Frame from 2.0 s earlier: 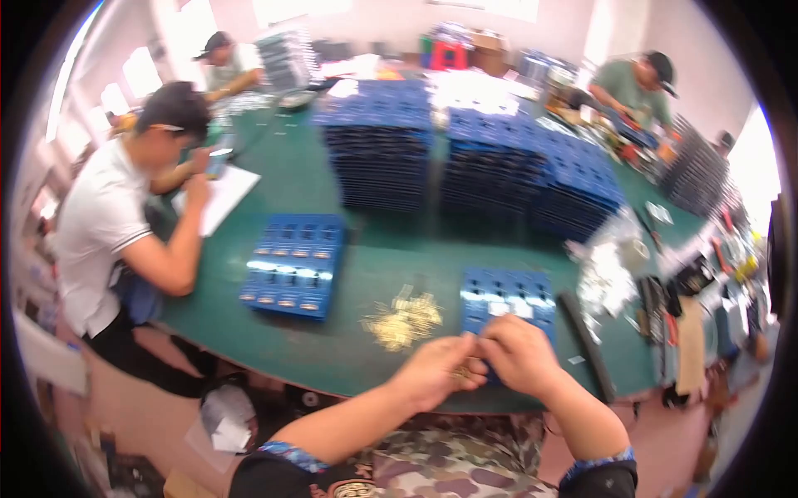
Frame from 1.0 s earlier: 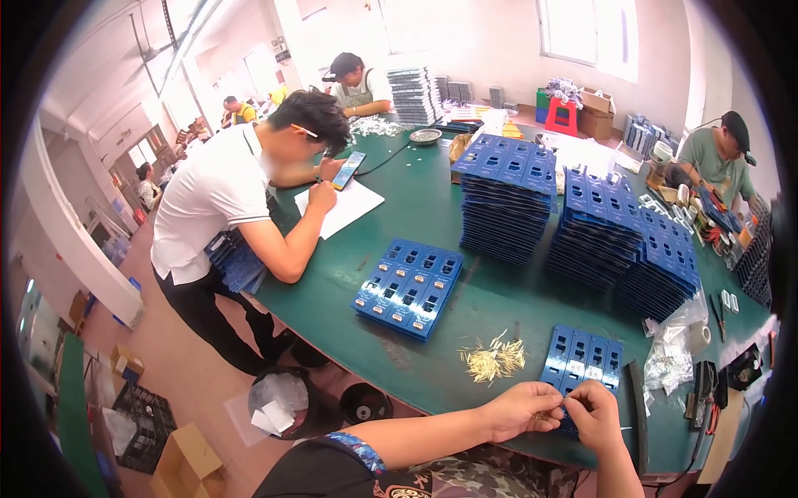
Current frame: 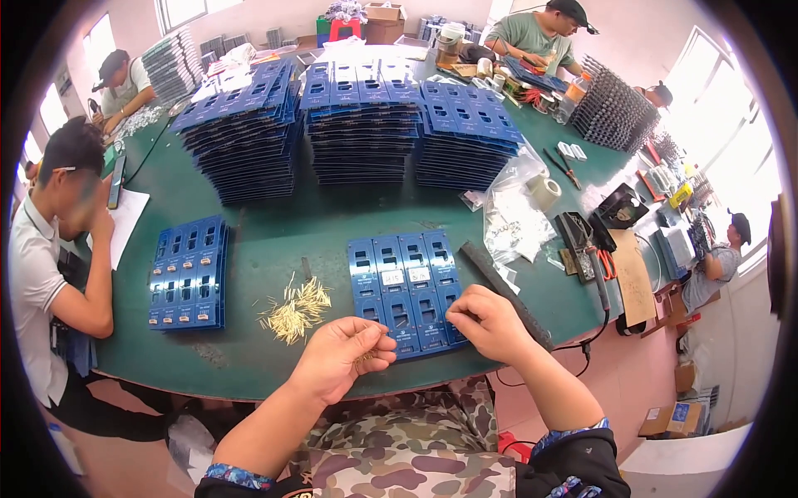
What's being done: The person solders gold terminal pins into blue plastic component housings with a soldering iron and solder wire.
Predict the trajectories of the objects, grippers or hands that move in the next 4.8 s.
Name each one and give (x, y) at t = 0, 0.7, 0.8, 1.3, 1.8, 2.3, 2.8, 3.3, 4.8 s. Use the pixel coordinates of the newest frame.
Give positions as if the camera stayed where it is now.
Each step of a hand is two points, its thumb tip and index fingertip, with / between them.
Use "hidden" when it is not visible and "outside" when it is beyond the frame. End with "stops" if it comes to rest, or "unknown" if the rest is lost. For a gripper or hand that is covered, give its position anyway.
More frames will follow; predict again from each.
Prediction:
right hand: (451, 318)/(455, 316) (444, 318)/(447, 316) (444, 319)/(448, 316) (446, 326)/(442, 314) (419, 331)/(418, 314) (389, 326)/(387, 320) (400, 320)/(402, 317) (402, 332)/(390, 317) (441, 323)/(441, 316)

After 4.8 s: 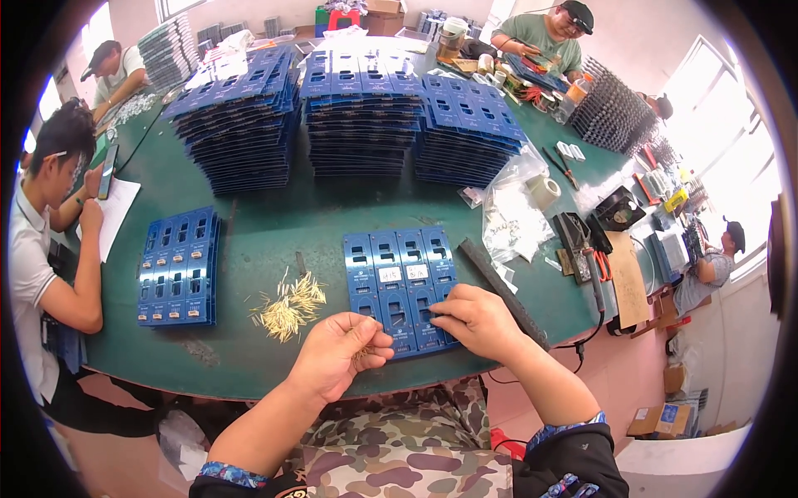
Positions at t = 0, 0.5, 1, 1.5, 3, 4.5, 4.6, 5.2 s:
handful of gold terminal pins: (363, 354) (367, 356) (353, 351) (357, 353) (392, 357) (389, 358) (390, 358) (381, 357)
left hand: (367, 319)/(376, 327) (369, 314)/(384, 333) (355, 312)/(371, 327) (360, 320)/(374, 329) (397, 316)/(413, 334) (397, 331)/(415, 334) (399, 332)/(415, 336) (394, 329)/(403, 332)
right hand: (439, 322)/(439, 314) (411, 333)/(408, 318) (443, 301)/(447, 300) (438, 305)/(442, 302) (422, 324)/(427, 320) (418, 335)/(412, 325) (418, 335)/(412, 326) (446, 299)/(449, 296)

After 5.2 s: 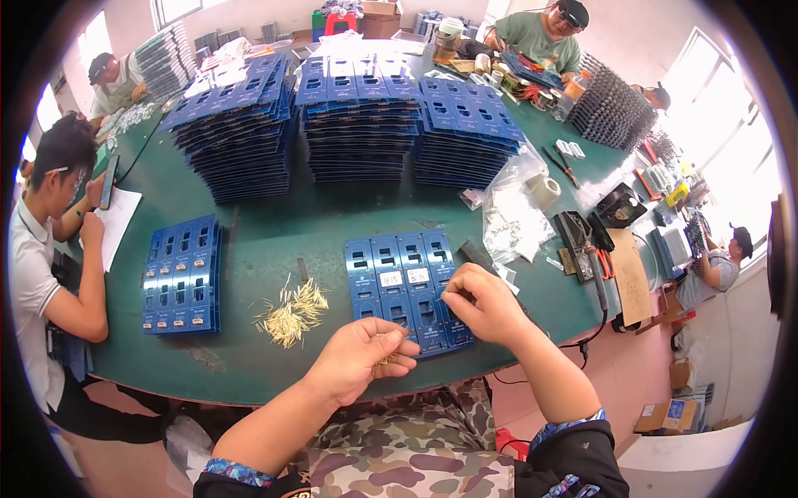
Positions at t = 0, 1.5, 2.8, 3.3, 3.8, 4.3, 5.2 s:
handful of gold terminal pins: (383, 361) (377, 355) (390, 353) (389, 355) (387, 358) (383, 350) (399, 333)
left hand: (395, 333)/(405, 335) (389, 333)/(398, 330) (400, 333)/(408, 329) (399, 331)/(406, 328) (396, 330)/(404, 323) (390, 325)/(402, 317) (377, 302)/(411, 310)
right hand: (446, 302)/(450, 298) (443, 316)/(437, 307) (468, 313)/(472, 311) (467, 317)/(472, 316) (467, 318)/(471, 316) (468, 325)/(466, 317) (410, 361)/(403, 350)

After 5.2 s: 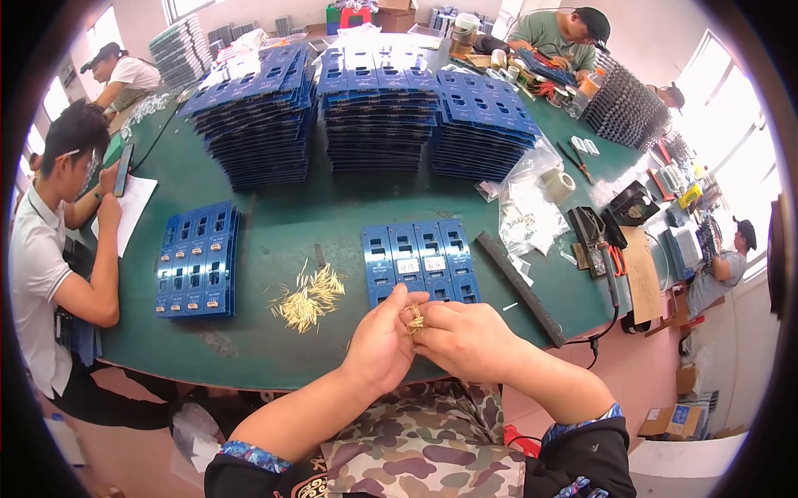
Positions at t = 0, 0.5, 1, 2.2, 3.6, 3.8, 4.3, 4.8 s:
handful of gold terminal pins: (414, 320) (413, 323) (420, 339) (418, 344) (411, 345) stops
left hand: (394, 289)/(427, 297) (394, 290)/(426, 297) (420, 306)/(438, 314) (421, 320)/(437, 318) (413, 303)/(432, 323) (414, 302)/(433, 324) (415, 305)/(432, 324) (411, 301)/(433, 325)
right hand: (424, 349)/(418, 337) (425, 347)/(418, 336) (444, 313)/(441, 312) (482, 302)/(486, 300) (484, 314)/(480, 306) (485, 316)/(480, 306) stops

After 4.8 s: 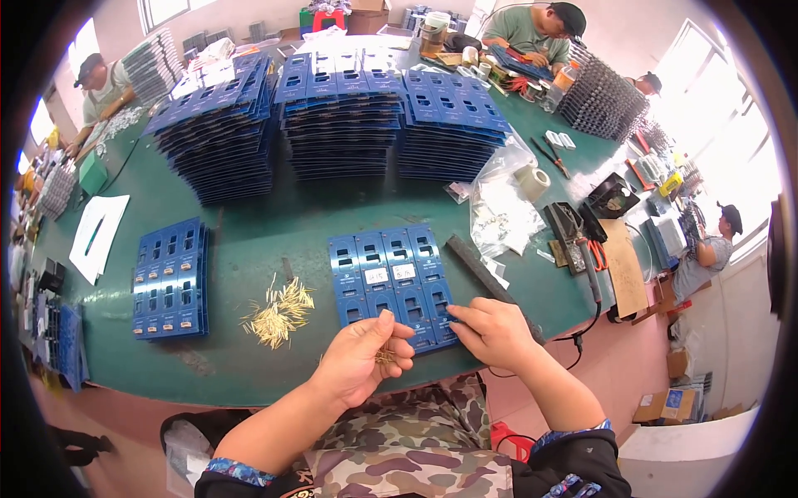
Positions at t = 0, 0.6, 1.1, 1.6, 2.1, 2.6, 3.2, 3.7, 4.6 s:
handful of gold terminal pins: (385, 357) (396, 364) (403, 368) (382, 338) (379, 334) (381, 341) (380, 345) (380, 347) (406, 367)
left hand: (382, 311)/(407, 334) (398, 318)/(418, 339) (410, 324)/(428, 348) (384, 331)/(393, 313) (388, 324)/(396, 314) (384, 317)/(396, 313) (385, 315)/(397, 316) (383, 312)/(396, 320) (423, 330)/(422, 352)
right hand: (458, 327)/(454, 312) (419, 342)/(410, 314) (430, 338)/(409, 316) (462, 300)/(461, 298) (450, 297)/(452, 294) (451, 297)/(454, 295) (451, 307)/(450, 300) (452, 310)/(454, 296) (434, 339)/(424, 333)

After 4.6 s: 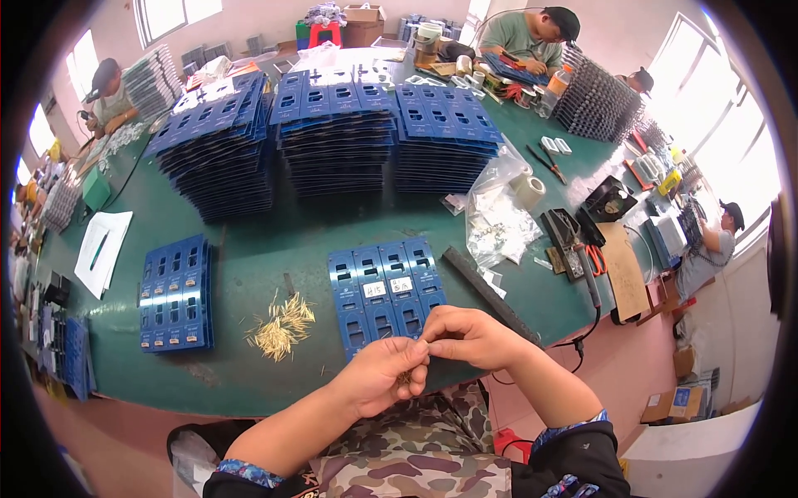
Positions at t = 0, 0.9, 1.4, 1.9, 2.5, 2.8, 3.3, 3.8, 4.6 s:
handful of gold terminal pins: (404, 377) (400, 354) (396, 356) (395, 359) (394, 355) (392, 353) (394, 351) stops
left hand: (420, 341)/(420, 362) (405, 337)/(414, 330) (401, 336)/(414, 329) (403, 336)/(414, 330) (396, 324)/(409, 329) stops
right hand: (431, 349)/(421, 344) (450, 311)/(456, 307) (450, 311)/(455, 308) (449, 313)/(450, 309) (449, 322)/(445, 310) (450, 327)/(448, 305) (448, 331)/(447, 312) (420, 350)/(414, 339) (438, 323)/(443, 323)

